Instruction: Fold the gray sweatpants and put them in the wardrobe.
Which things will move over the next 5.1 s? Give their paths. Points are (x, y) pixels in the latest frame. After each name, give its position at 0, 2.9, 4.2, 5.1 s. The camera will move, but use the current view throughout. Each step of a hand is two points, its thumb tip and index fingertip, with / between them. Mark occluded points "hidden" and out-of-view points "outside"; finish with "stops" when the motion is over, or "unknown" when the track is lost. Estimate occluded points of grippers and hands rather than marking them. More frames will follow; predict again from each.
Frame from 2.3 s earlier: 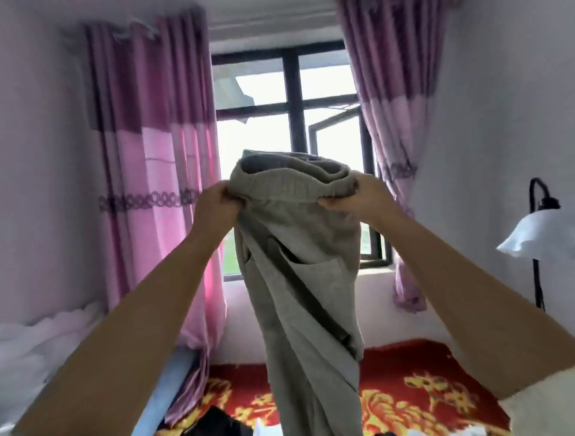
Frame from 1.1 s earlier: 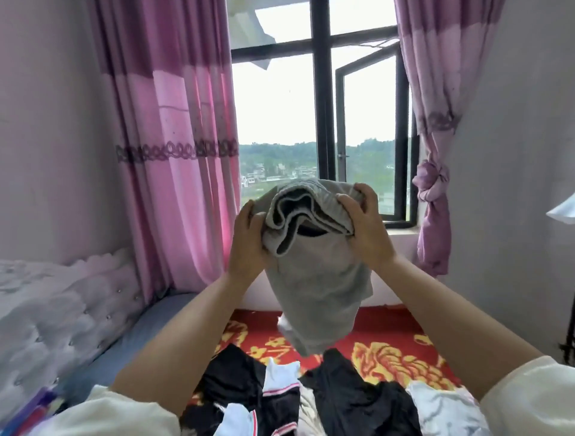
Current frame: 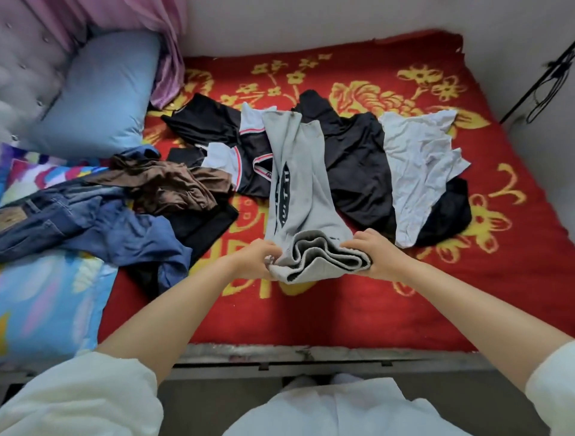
gray sweatpants: (304, 202) (317, 121) (328, 260) (329, 262)
left hand: (277, 277)/(274, 273) (293, 153)/(297, 149) (325, 355)/(317, 328) (332, 359)/(324, 351)
right hand: (341, 273)/(338, 258) (375, 191)/(362, 151) (378, 379)/(359, 337) (368, 360)/(353, 352)

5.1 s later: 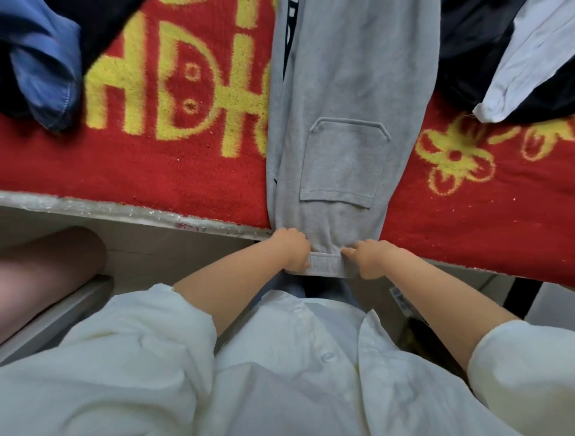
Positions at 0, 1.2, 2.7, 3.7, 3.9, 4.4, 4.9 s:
gray sweatpants: (349, 112) outside outside outside outside outside (358, 6)
left hand: (313, 257)/(305, 240) outside outside outside outside outside (235, 34)/(225, 13)
right hand: (360, 266)/(341, 246) outside outside outside outside outside outside

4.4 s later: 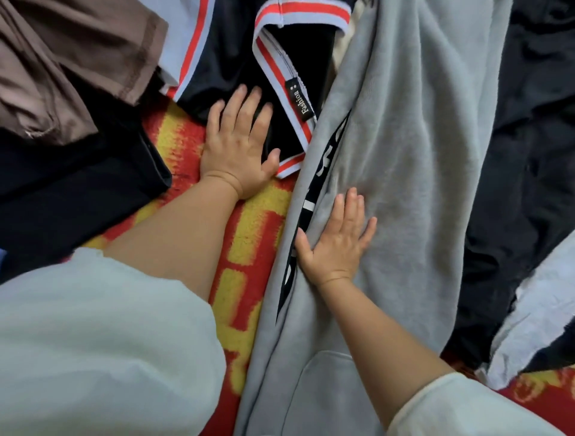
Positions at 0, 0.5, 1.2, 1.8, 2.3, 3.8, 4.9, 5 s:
gray sweatpants: (391, 202) (371, 272) (360, 290) (366, 275) (357, 296) (337, 348) outside outside
left hand: (276, 150)/(260, 110) (224, 268)/(216, 228) (205, 297)/(199, 260) (204, 296)/(196, 259) (313, 296)/(284, 281) (272, 426)/(237, 389) outside outside
right hand: (299, 224)/(340, 195) (327, 224)/(349, 193) (360, 247)/(352, 252) (349, 273)/(358, 249) (416, 330)/(434, 313) (383, 408)/(397, 391) outside outside

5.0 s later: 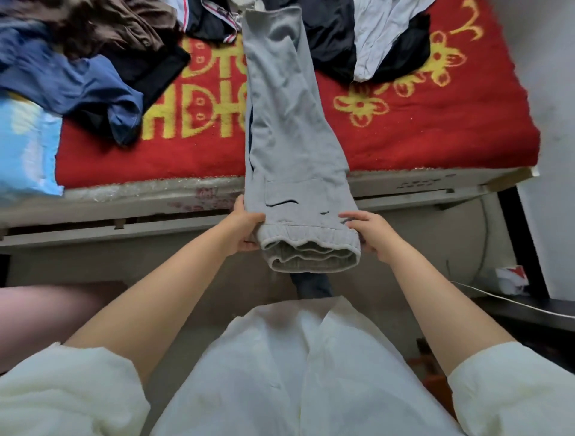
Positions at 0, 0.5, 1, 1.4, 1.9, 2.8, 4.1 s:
gray sweatpants: (292, 144) (285, 114) (285, 61) (283, 90) (283, 97) (279, 75) (281, 88)
left hand: (264, 217)/(249, 198) (250, 152)/(253, 155) (244, 10)/(249, 8) (255, 59)/(238, 57) (257, 137)/(251, 147) (245, 98)/(247, 95) (258, 94)/(260, 98)
right hand: (346, 225)/(335, 215) (366, 164)/(350, 156) (318, 37)/(319, 27) (311, 62)/(314, 62) (319, 134)/(332, 143) (329, 98)/(326, 93) (302, 87)/(302, 99)

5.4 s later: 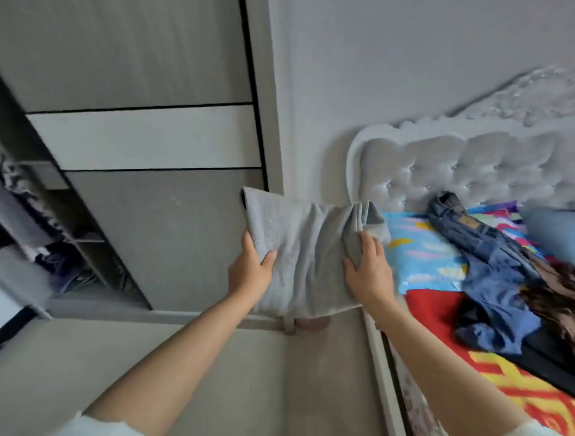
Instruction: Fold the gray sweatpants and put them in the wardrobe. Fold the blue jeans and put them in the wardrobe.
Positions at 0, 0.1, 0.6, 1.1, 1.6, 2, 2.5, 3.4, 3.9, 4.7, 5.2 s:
gray sweatpants: (310, 256) (264, 247) (114, 195) (7, 171) outside outside (19, 119) (54, 127) (58, 126) (6, 121) hidden
left hand: (271, 245)/(242, 224) (225, 243)/(198, 223) (77, 190)/(59, 186) outside outside outside (18, 120)/(19, 114) (54, 138)/(62, 134) (55, 137)/(65, 132) (15, 142)/(25, 141) (30, 170)/(47, 170)
right hand: (346, 257)/(360, 229) (300, 246)/(312, 219) (144, 181)/(151, 161) (35, 147)/(34, 133) outside outside (43, 124)/(49, 116) (73, 146)/(78, 137) (78, 144)/(84, 136) (16, 138)/(28, 134) (9, 190)/(27, 186)

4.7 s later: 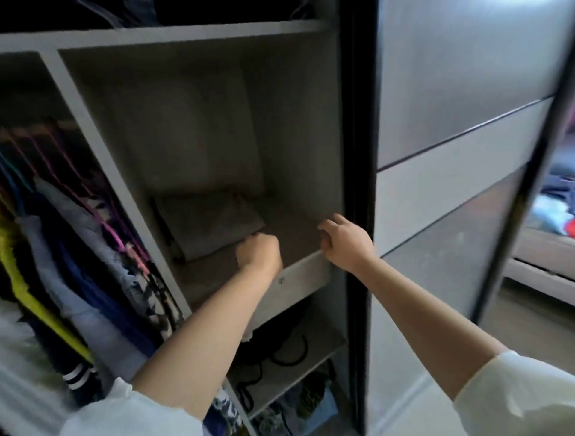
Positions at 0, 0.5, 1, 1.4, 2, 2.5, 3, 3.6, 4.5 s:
blue jeans: (559, 187) (559, 187) (559, 187) (559, 187) (559, 187) (559, 187) (559, 187) (524, 184) (559, 170)
left hand: (268, 250)/(264, 245) (515, 246)/(503, 240) outside outside outside outside (542, 159)/(535, 161) (499, 171)/(502, 167) (553, 143)/(559, 144)
right hand: (322, 233)/(316, 219) outside outside outside outside outside outside (550, 187)/(551, 182) outside

